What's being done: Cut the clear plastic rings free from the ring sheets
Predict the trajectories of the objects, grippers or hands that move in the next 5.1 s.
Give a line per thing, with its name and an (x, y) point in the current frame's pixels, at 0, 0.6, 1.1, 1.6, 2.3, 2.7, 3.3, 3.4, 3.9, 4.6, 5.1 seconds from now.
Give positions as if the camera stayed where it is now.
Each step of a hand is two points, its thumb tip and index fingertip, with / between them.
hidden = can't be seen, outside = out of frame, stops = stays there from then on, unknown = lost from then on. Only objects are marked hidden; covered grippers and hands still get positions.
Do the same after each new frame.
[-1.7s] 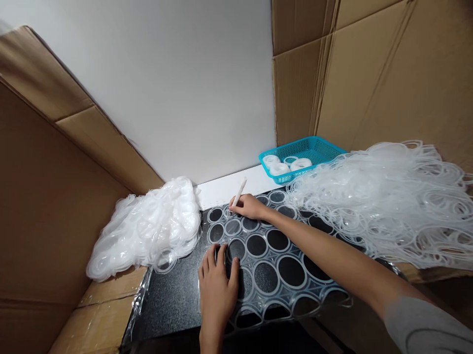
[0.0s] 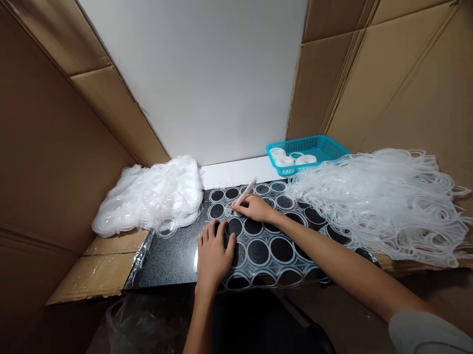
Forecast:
white craft knife: (245, 193) (245, 205) (252, 177) (269, 189) (268, 191) (267, 196) (250, 171) (251, 170) (262, 173) stops
clear plastic ring sheet: (265, 236) (265, 234) (261, 236) (261, 234) (259, 233) (258, 234) (256, 231) stops
left hand: (232, 234)/(227, 222) (235, 237)/(235, 222) (235, 237)/(234, 221) (234, 235)/(230, 221) (257, 229)/(252, 215) (265, 229)/(252, 213) stops
right hand: (232, 207)/(231, 209) (233, 211)/(228, 215) (250, 175)/(243, 176) (253, 203)/(256, 204) (252, 204)/(255, 205) (252, 206)/(250, 210) (244, 177)/(241, 182) (245, 176)/(242, 181) (248, 185)/(247, 188) stops

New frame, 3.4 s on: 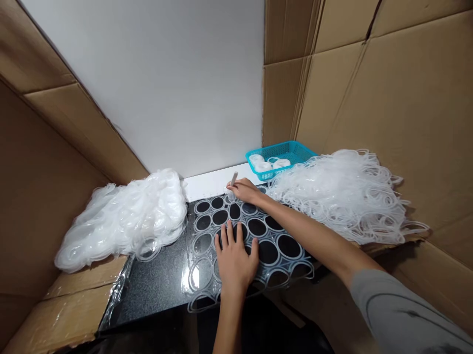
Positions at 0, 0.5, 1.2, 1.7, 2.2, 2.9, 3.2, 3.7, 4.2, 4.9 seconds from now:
white craft knife: (234, 180) (244, 182) (243, 183) (243, 184) (236, 183) (246, 165) (253, 182) (257, 180) (258, 181) (249, 185)
left hand: (253, 238)/(240, 223) (254, 239)/(240, 224) (254, 239)/(240, 224) (254, 238)/(240, 224) (255, 239)/(240, 224) (254, 239)/(240, 223) (251, 238)/(241, 223) (213, 202)/(211, 204) (219, 197)/(218, 196) (255, 208)/(234, 198)
right hand: (228, 186)/(226, 191) (232, 195)/(231, 198) (232, 196)/(232, 199) (233, 196)/(232, 199) (236, 182)/(228, 184) (244, 161)/(236, 161) (240, 181)/(238, 186) (245, 192)/(243, 194) (245, 193)/(243, 196) (249, 180)/(243, 180)

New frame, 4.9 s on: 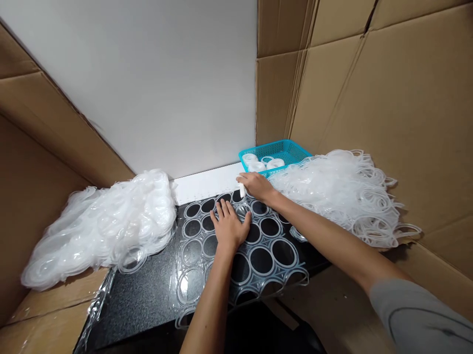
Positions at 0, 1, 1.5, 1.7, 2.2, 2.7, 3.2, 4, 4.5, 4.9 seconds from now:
white craft knife: (242, 188) (261, 190) (261, 210) (257, 211) (252, 193) (250, 200) (249, 205) (244, 201) (244, 213) (261, 187)
clear plastic ring sheet: (235, 248) (234, 246) (234, 247) (234, 246) (224, 253) (221, 254) (221, 253) (220, 255) (220, 255) (211, 256)
left hand: (248, 212)/(227, 202) (252, 219)/(230, 202) (250, 219)/(230, 202) (251, 219)/(230, 202) (239, 227)/(225, 205) (237, 226)/(223, 206) (236, 226)/(223, 206) (234, 225)/(225, 207) (239, 228)/(223, 205) (231, 230)/(220, 205)
right hand: (242, 182)/(236, 182) (246, 208)/(248, 208) (246, 217)/(243, 219) (244, 214)/(240, 216) (237, 212)/(237, 215) (235, 218)/(234, 220) (236, 220)/(234, 223) (236, 219)/(236, 222) (239, 210)/(229, 208) (248, 196)/(243, 199)

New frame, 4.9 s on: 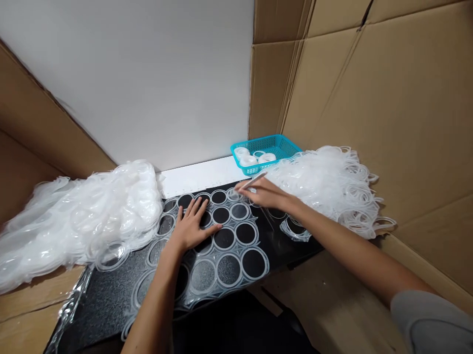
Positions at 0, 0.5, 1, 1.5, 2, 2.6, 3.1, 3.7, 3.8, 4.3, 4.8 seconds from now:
white craft knife: (252, 181) (259, 193) (259, 195) (254, 211) (252, 187) (254, 182) (248, 188) (253, 190) (249, 199) (285, 138) (372, 115)
clear plastic ring sheet: (200, 251) (195, 251) (196, 252) (195, 254) (195, 254) (196, 252) (195, 254) (195, 254) (194, 254) (193, 255) (194, 242)
left hand: (220, 224)/(209, 199) (244, 234)/(243, 224) (246, 237)/(243, 220) (246, 235)/(244, 220) (249, 230)/(248, 219) (253, 229)/(249, 215) (253, 230)/(249, 217) (254, 231)/(249, 217) (254, 231)/(249, 218) (252, 231)/(248, 217) (250, 229)/(246, 215)
right hand: (239, 190)/(234, 193) (243, 208)/(243, 210) (244, 210)/(244, 213) (245, 206)/(233, 204) (238, 196)/(236, 197) (240, 197)/(240, 199) (237, 197)/(233, 200) (239, 199)/(235, 202) (239, 200)/(233, 202) (274, 135)/(266, 134) (325, 132)/(315, 139)

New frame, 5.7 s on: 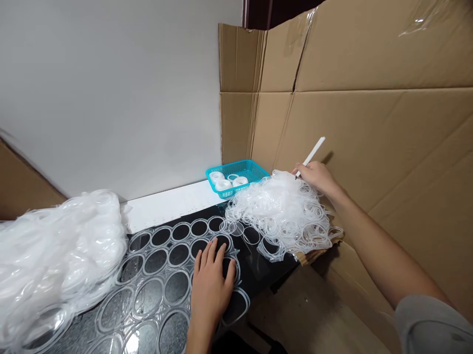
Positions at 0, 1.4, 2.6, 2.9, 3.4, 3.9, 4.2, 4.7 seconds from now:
white craft knife: (311, 155) (261, 172) (207, 197) (191, 205) (189, 210) (187, 207) (213, 184) (180, 213)
clear plastic ring sheet: (167, 284) (168, 282) (165, 297) (164, 298) (162, 306) (160, 305) (161, 295) (158, 299)
left hand: (229, 261)/(226, 244) (228, 262)/(226, 246) (228, 266)/(226, 250) (228, 266)/(226, 251) (230, 268)/(228, 254) stops
right hand: (297, 164)/(293, 174) (268, 177)/(269, 173) unknown

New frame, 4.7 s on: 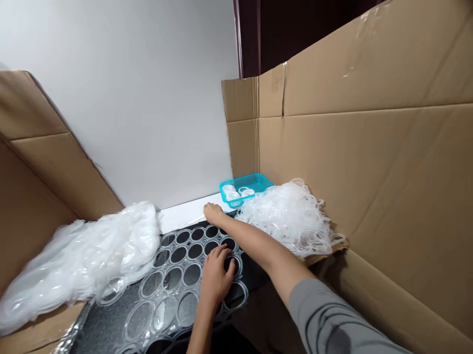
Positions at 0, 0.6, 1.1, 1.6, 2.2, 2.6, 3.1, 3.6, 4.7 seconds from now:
white craft knife: (200, 217) (207, 213) (278, 177) (227, 226) (217, 218) (211, 197) (205, 193) (197, 244) (200, 257)
clear plastic ring sheet: (183, 279) (185, 276) (185, 270) (195, 277) (195, 279) (202, 276) (204, 235) (211, 236) (214, 237)
left hand: (232, 259)/(234, 252) (229, 253)/(233, 252) (230, 249)/(232, 249) (188, 237)/(192, 233) (171, 242)/(173, 240) (177, 228)/(178, 230) (176, 220)/(176, 213) (186, 293)/(190, 285) (184, 295)/(185, 283)
right hand: (209, 213)/(207, 210) (212, 215)/(212, 208) (290, 177)/(286, 178) (240, 223)/(233, 223) (225, 217)/(223, 217) (221, 194)/(217, 196) (209, 196)/(209, 200) (184, 268)/(184, 271) (184, 277)/(182, 281)

